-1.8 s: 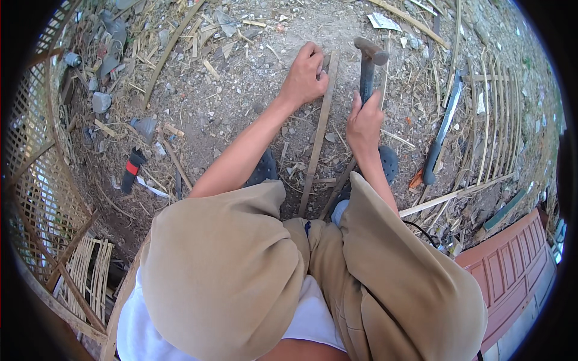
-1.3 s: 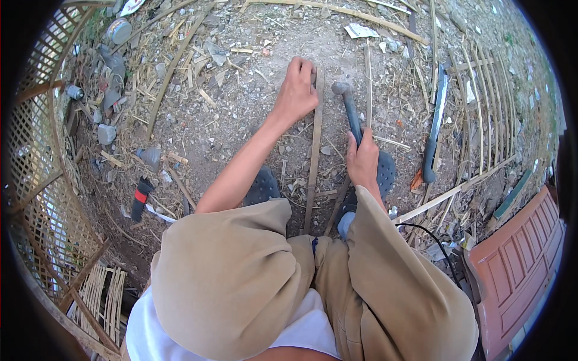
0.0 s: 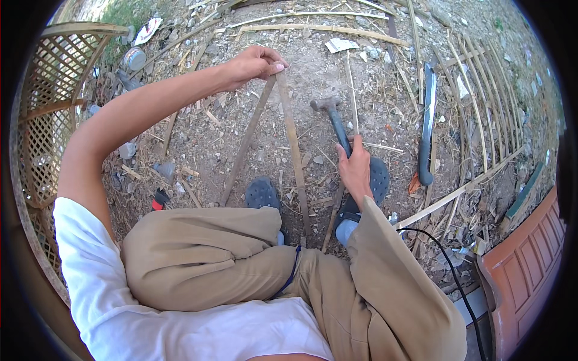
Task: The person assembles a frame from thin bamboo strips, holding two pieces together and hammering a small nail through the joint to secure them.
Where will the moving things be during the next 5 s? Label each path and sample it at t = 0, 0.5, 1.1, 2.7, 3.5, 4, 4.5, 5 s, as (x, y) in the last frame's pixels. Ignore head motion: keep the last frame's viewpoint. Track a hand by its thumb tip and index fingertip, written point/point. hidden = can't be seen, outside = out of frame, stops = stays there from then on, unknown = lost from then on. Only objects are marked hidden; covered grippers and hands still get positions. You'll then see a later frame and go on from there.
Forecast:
hammer with dark handle: (339, 128) (338, 129) (344, 125) (400, 124) stops
pair of bamboo strips joined at one end: (248, 135) (245, 142) (209, 110) (232, 106) (214, 116) (206, 104) (209, 127) (227, 133)
thin pale bamboo strip: (353, 99) (353, 99) (353, 99) (362, 138) (320, 125) (341, 4) (374, 2) (369, 41)
left hand: (283, 68)/(286, 68) (286, 65)/(287, 61) (234, 8)/(237, 9) (264, 5)/outside (190, 40)/(191, 36) (141, 81)/(144, 76) (169, 60)/(171, 58) (204, 53)/(202, 49)
right hand: (340, 146)/(348, 143) (341, 145)/(349, 142) (346, 142)/(355, 140) (363, 145)/(365, 137) (334, 151)/(333, 138) (354, 35)/(349, 27) (433, 59)/(431, 52) (413, 79)/(404, 61)

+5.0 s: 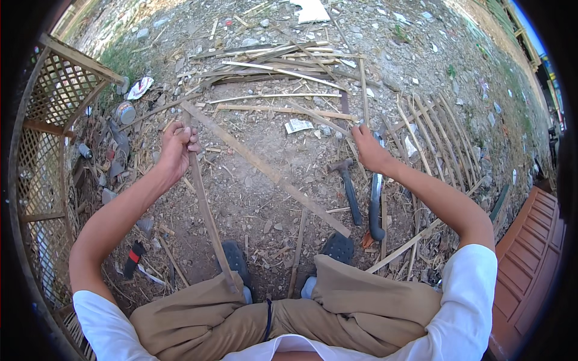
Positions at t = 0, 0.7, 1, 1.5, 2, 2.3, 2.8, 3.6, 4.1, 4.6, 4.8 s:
pair of bamboo strips joined at one end: (205, 208) (216, 252) (211, 262) (203, 224) (203, 193) (204, 193) (204, 193) (213, 190) (218, 184) stops
thin pale bamboo strip: (323, 121) (346, 104) stops
flat yellowish bamboo strip: (286, 110) (286, 110) (268, 107) (309, 104) (287, 144) (254, 173) (277, 213) (272, 222) stops
left hand: (188, 127)/(186, 123) (180, 195)/(173, 189) (173, 215)/(165, 207) (168, 168)/(165, 165) (205, 118)/(200, 111) (209, 109)/(207, 102) (228, 226)/(230, 220) (233, 233)/(230, 221) (235, 233)/(230, 216) (232, 232)/(231, 214) (228, 233)/(229, 214)
right hand: (364, 149)/(356, 134) (317, 116)/(311, 105) (303, 110)/(300, 107) (334, 112)/(325, 117) (328, 141)/(322, 146) (317, 167)/(308, 163) (303, 203)/(295, 196) (327, 201)/(322, 185) (330, 203)/(319, 185) (327, 209)/(318, 186) (327, 210)/(320, 192)

